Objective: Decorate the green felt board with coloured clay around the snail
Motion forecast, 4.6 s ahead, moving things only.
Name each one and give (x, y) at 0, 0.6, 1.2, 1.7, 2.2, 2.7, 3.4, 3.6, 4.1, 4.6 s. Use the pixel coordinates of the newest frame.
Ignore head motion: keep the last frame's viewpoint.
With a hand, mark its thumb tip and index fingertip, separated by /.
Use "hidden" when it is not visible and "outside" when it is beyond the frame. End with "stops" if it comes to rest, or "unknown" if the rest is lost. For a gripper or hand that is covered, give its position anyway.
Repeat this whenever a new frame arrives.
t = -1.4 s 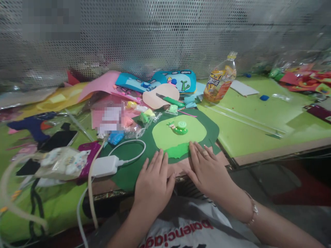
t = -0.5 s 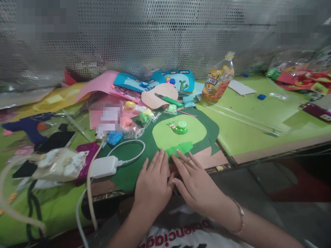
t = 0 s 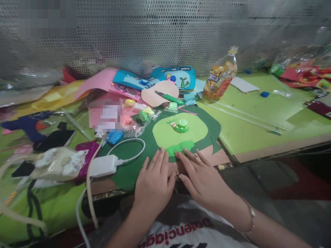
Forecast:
right hand: (181, 175)/(176, 155) (185, 172)/(181, 152) (190, 167)/(189, 148) (200, 161)/(195, 146) (176, 170)/(173, 151) (189, 162)/(184, 147) (200, 156)/(197, 143) (201, 156)/(197, 141) (187, 160)/(182, 145) (192, 160)/(189, 142)

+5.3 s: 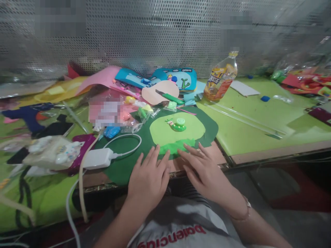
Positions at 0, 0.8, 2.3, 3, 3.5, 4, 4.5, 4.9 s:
left hand: (165, 167)/(169, 152) (174, 169)/(177, 152) (177, 170)/(176, 150) (177, 168)/(175, 150) stops
right hand: (189, 166)/(177, 152) (188, 164)/(181, 153) (177, 171)/(176, 149) (183, 167)/(185, 146) (191, 163)/(192, 144) (175, 166)/(175, 146) (185, 161)/(187, 142) (193, 156)/(193, 139)

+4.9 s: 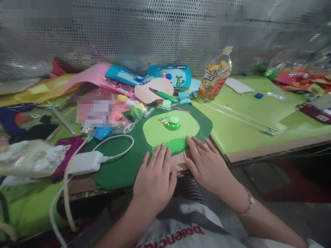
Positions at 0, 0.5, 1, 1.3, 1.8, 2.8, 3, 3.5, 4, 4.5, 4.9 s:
flattened bright green clay strip: (173, 145) (172, 146) (173, 145) (173, 145) (172, 144) (173, 145) (173, 145) (173, 146) (167, 149) stops
right hand: (188, 157)/(188, 139) (181, 159)/(177, 142) (186, 155)/(183, 139) (192, 152)/(184, 140) (175, 168)/(170, 149) (189, 158)/(188, 140) (190, 156)/(191, 139) (188, 154)/(182, 137) (178, 151)/(173, 139) (175, 157)/(170, 145) (176, 159)/(169, 143)

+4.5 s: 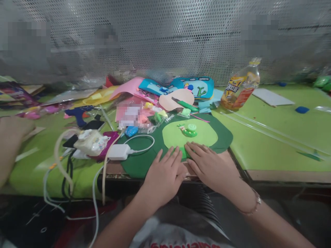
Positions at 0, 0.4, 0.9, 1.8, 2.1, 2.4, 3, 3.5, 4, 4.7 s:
green clay in clear plastic bag: (158, 118) (158, 118) (158, 118) (163, 118) (163, 118) (186, 134) (190, 182) (190, 184) (165, 143) (147, 130)
flattened bright green clay strip: (183, 153) (182, 153) (181, 154) (179, 153) (180, 153) (189, 152) (189, 152) (189, 152) (189, 152) (191, 147)
left hand: (185, 171)/(183, 153) (187, 175)/(180, 154) (186, 174)/(178, 154) (161, 121)/(161, 116) (160, 119)/(161, 115) (176, 139)/(181, 130) (182, 182)/(187, 182) (181, 189)/(196, 186) (167, 149)/(168, 139) (197, 171)/(195, 153)
right hand: (189, 160)/(185, 149) (190, 163)/(185, 147) (189, 163)/(183, 148) (188, 164)/(184, 148) (189, 165)/(184, 147) (211, 155)/(200, 142) (198, 184)/(188, 176) (202, 183)/(197, 181) (219, 165)/(211, 162) (231, 145)/(226, 143)

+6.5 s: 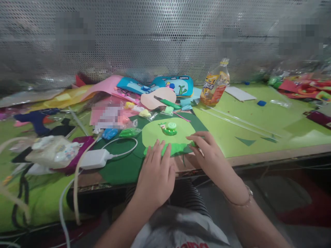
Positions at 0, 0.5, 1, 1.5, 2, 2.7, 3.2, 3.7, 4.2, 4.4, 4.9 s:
flattened bright green clay strip: (172, 148) (169, 147) (167, 145) (167, 144) (164, 144) (167, 146) (166, 145) (167, 145) (169, 146) (167, 147) (161, 147)
left hand: (170, 164)/(172, 147) (172, 166)/(171, 150) (177, 167)/(176, 148) (176, 168)/(175, 149) (177, 167)/(179, 150) (179, 166)/(175, 149) stops
right hand: (196, 146)/(186, 142) (193, 150)/(185, 143) (179, 168)/(178, 147) (177, 168)/(178, 161) (169, 162)/(166, 140) (193, 151)/(190, 133) (182, 161)/(176, 144) (188, 156)/(184, 147) (194, 154)/(189, 144) (189, 150)/(183, 141) (186, 152)/(178, 143)

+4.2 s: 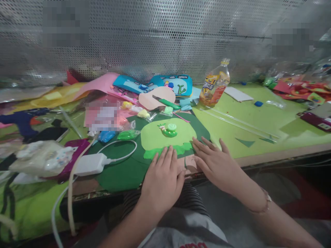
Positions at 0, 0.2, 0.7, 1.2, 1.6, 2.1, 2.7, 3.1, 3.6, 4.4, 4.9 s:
flattened bright green clay strip: (171, 149) (169, 150) (163, 151) (164, 151) (163, 151) (163, 152) (167, 152) (163, 153) stops
left hand: (182, 169)/(176, 151) (181, 169)/(177, 152) (180, 170)/(176, 151) (181, 173)/(177, 153) (182, 172)/(177, 153) (182, 171)/(178, 153) (181, 169)/(182, 153) (193, 166)/(191, 148) (191, 166)/(191, 149) (191, 166)/(190, 147) (190, 166)/(186, 147)
right hand: (196, 157)/(191, 146) (191, 153)/(184, 143) (188, 154)/(179, 145) (186, 157)/(178, 146) (185, 159)/(176, 147) (184, 159)/(176, 145) (189, 166)/(182, 152) (197, 164)/(188, 151) (195, 165)/(188, 150) (192, 164)/(189, 147) (193, 163)/(186, 149)

